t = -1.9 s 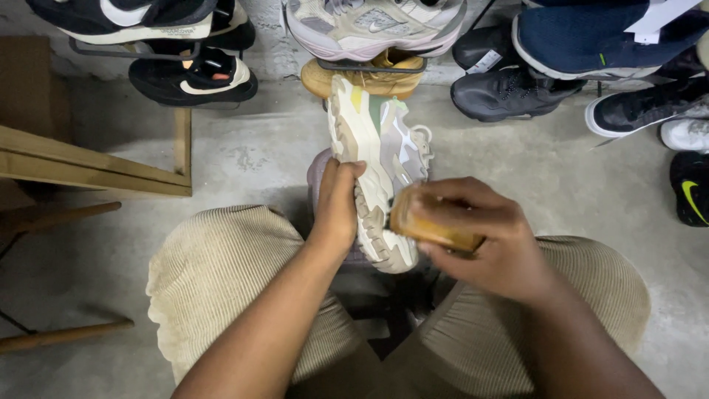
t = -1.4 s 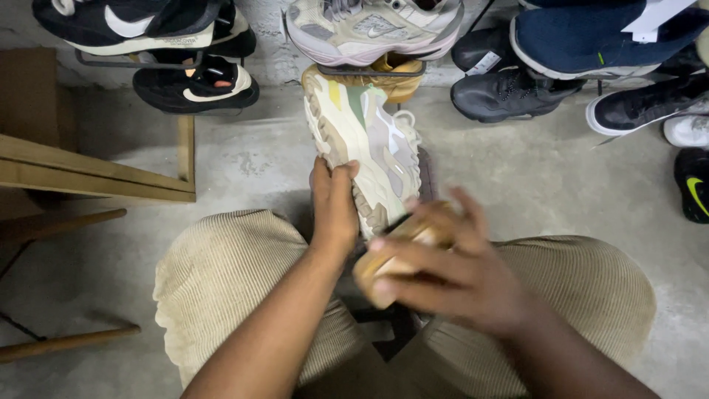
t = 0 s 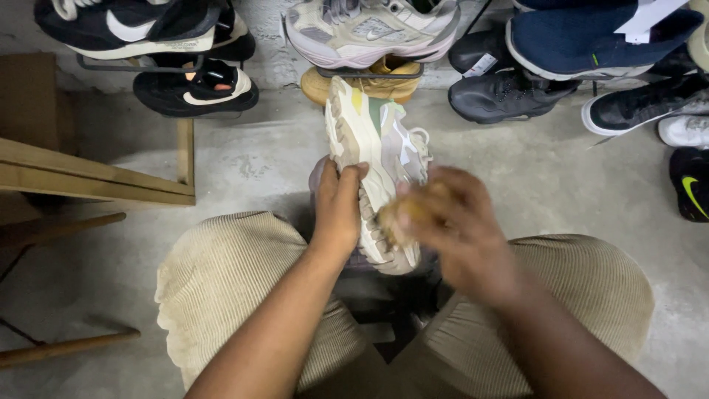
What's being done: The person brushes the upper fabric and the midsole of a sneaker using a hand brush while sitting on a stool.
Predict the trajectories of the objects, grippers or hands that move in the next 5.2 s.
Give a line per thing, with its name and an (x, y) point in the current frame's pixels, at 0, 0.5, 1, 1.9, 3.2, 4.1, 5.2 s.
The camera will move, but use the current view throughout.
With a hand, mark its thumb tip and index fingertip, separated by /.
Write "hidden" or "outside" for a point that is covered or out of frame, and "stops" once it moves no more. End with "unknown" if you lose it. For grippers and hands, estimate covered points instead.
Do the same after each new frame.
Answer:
cream, gray and green chunky sneaker: (379, 173) (377, 173) (374, 173) (367, 170) (362, 171) (369, 171) (390, 191)
wooden hand brush with black bristles: (421, 214) (416, 203) (387, 257) (402, 229) (407, 241) (389, 257) (458, 217)
left hand: (355, 167)/(359, 162) (354, 164)/(363, 163) (351, 160)/(362, 172) (341, 157)/(356, 162) (330, 153)/(361, 147) (347, 145)/(349, 164) (361, 168)/(397, 166)
right hand: (407, 230)/(401, 216) (412, 206)/(404, 196) (361, 289)/(359, 289) (397, 247)/(382, 242) (383, 276)/(379, 271) (374, 297)/(358, 298) (442, 242)/(450, 193)

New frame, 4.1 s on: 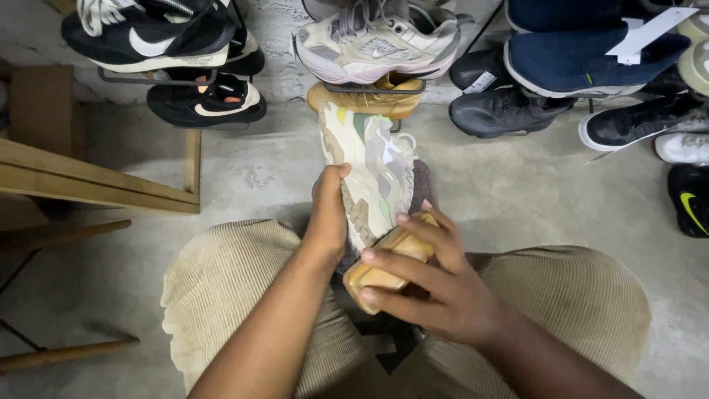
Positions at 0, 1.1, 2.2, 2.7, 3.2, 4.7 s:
cream, gray and green chunky sneaker: (372, 181) (392, 200) (396, 205) (394, 205) (386, 201) (383, 189)
wooden hand brush with black bristles: (391, 262) (458, 224) (453, 236) (445, 239) (457, 234) (456, 223)
left hand: (351, 155)/(353, 173) (365, 178)/(399, 176) (373, 179)/(403, 188) (376, 179)/(401, 195) (356, 177)/(387, 171) (355, 181)/(380, 167)
right hand: (375, 301)/(360, 301) (442, 249)/(450, 201) (441, 265)/(441, 215) (427, 264)/(427, 225) (443, 264)/(444, 215) (435, 242)/(446, 210)

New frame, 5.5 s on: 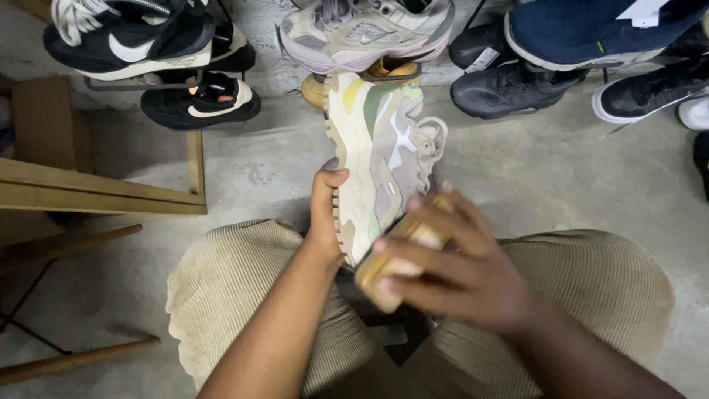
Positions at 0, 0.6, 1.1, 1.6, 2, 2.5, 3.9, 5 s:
cream, gray and green chunky sneaker: (378, 175) (379, 170) (373, 171) (376, 167) (376, 165) (383, 173) (399, 178) (393, 183)
wooden hand brush with black bristles: (407, 252) (383, 283) (443, 189) (414, 221) (436, 214) (428, 203) (374, 281) (398, 251)
left hand: (340, 173)/(382, 164) (345, 172)/(370, 163) (348, 176)/(364, 134) (349, 178)/(351, 131) (352, 181)/(351, 132) (362, 193)/(344, 134) (362, 185)/(367, 149) (373, 192)/(354, 159)
right hand: (384, 287)/(387, 279) (363, 330)/(361, 329) (435, 192)/(433, 184) (383, 250)/(393, 236) (421, 231)/(435, 207) (406, 222)/(413, 210) (354, 327)/(349, 323) (373, 333)/(363, 273)

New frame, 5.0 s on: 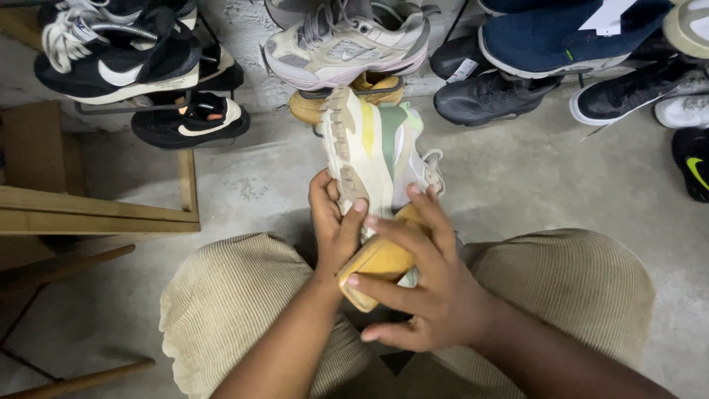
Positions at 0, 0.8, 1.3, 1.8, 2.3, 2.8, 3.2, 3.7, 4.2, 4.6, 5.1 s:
cream, gray and green chunky sneaker: (380, 191) (398, 210) (402, 211) (410, 220) (425, 224) (411, 224) (415, 219) (409, 220) (408, 222) (408, 221) (400, 218)
wooden hand brush with black bristles: (384, 256) (468, 188) (435, 206) (484, 202) (507, 158) (482, 217) (504, 158) (439, 227) (499, 167) (427, 224) (474, 189)
left hand: (361, 201)/(341, 170) (379, 216)/(362, 177) (386, 224)/(373, 183) (405, 240)/(381, 188) (414, 258)/(385, 195) (419, 255)/(386, 194) (403, 248)/(374, 194) (414, 239)/(387, 199) (383, 238)/(367, 189) (395, 228)/(380, 191) (378, 225)/(367, 189)
right hand: (364, 337)/(352, 279) (443, 214)/(468, 161) (388, 261)/(418, 188) (447, 262)/(471, 187) (513, 172)/(517, 128) (450, 295)/(471, 210) (506, 166)/(515, 132) (398, 303)/(419, 229) (491, 187)/(512, 139) (388, 297)/(404, 222) (441, 204)/(475, 162)

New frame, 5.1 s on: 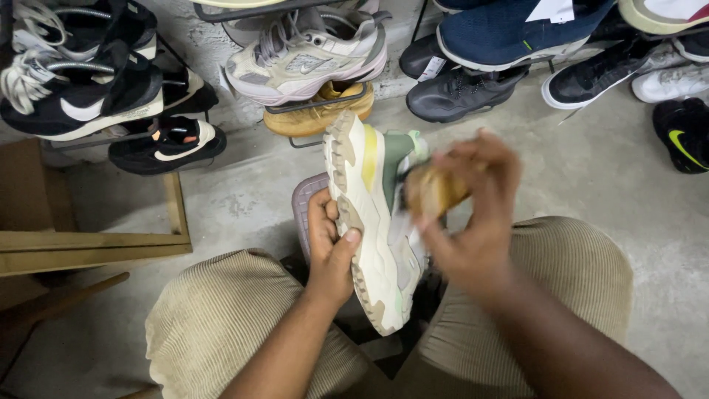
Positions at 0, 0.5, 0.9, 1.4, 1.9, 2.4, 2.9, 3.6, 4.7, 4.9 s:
cream, gray and green chunky sneaker: (377, 221) (371, 218) (364, 215) (353, 208) (346, 197) (351, 207) (335, 195) (340, 192) (343, 202) (349, 204)
wooden hand brush with black bristles: (440, 186) (407, 203) (402, 222) (410, 193) (367, 266) (420, 180) (369, 256) (361, 293) (387, 223) (402, 183)
left hand: (354, 230)/(343, 195) (349, 226)/(340, 190) (340, 219)/(337, 189) (329, 216)/(320, 186) (320, 207)/(316, 186) (319, 206)/(323, 186) (304, 199)/(310, 201) (303, 191)/(327, 182) (307, 181)/(336, 161) (311, 183)/(318, 180)
right hand: (410, 204)/(437, 160) (371, 249)/(395, 185) (373, 272)/(390, 215) (380, 226)/(400, 170) (353, 349)/(341, 277) (396, 207)/(415, 155) (352, 327)/(345, 254) (358, 377)/(332, 311) (369, 259)/(369, 204) (392, 199)/(395, 158)

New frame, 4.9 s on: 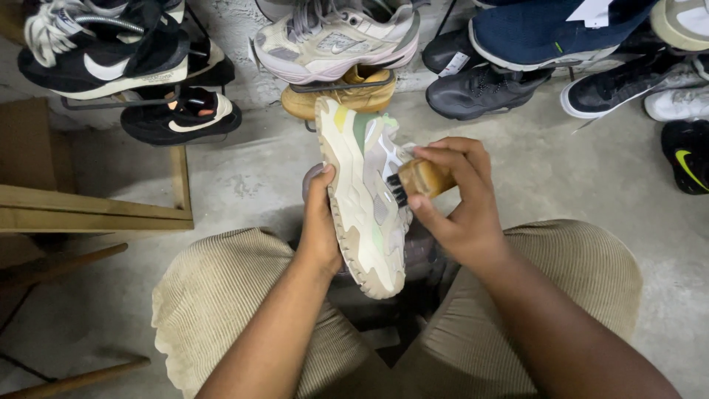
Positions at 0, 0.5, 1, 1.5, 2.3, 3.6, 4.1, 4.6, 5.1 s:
cream, gray and green chunky sneaker: (363, 196) (366, 194) (371, 206) (369, 209) (364, 196) (368, 205) (368, 206) (384, 196) (412, 236)
wooden hand brush with black bristles: (424, 178) (378, 282) (435, 173) (406, 228) (474, 160) (420, 201) (404, 203) (428, 187) (426, 203)
left hand: (328, 171)/(333, 169) (326, 171)/(334, 171) (348, 160)/(383, 172) (353, 155)/(389, 169) (333, 160)/(355, 162) (347, 194)/(383, 187) (350, 201)/(378, 202) (379, 271)/(379, 181) (387, 247)/(400, 211)
right hand: (412, 193)/(419, 153) (368, 363)/(351, 296) (420, 184)/(435, 143) (386, 298)/(385, 230) (529, 140)/(465, 135) (413, 207)/(404, 176) (385, 254)/(401, 173) (410, 225)/(424, 154) (418, 197)/(406, 187)

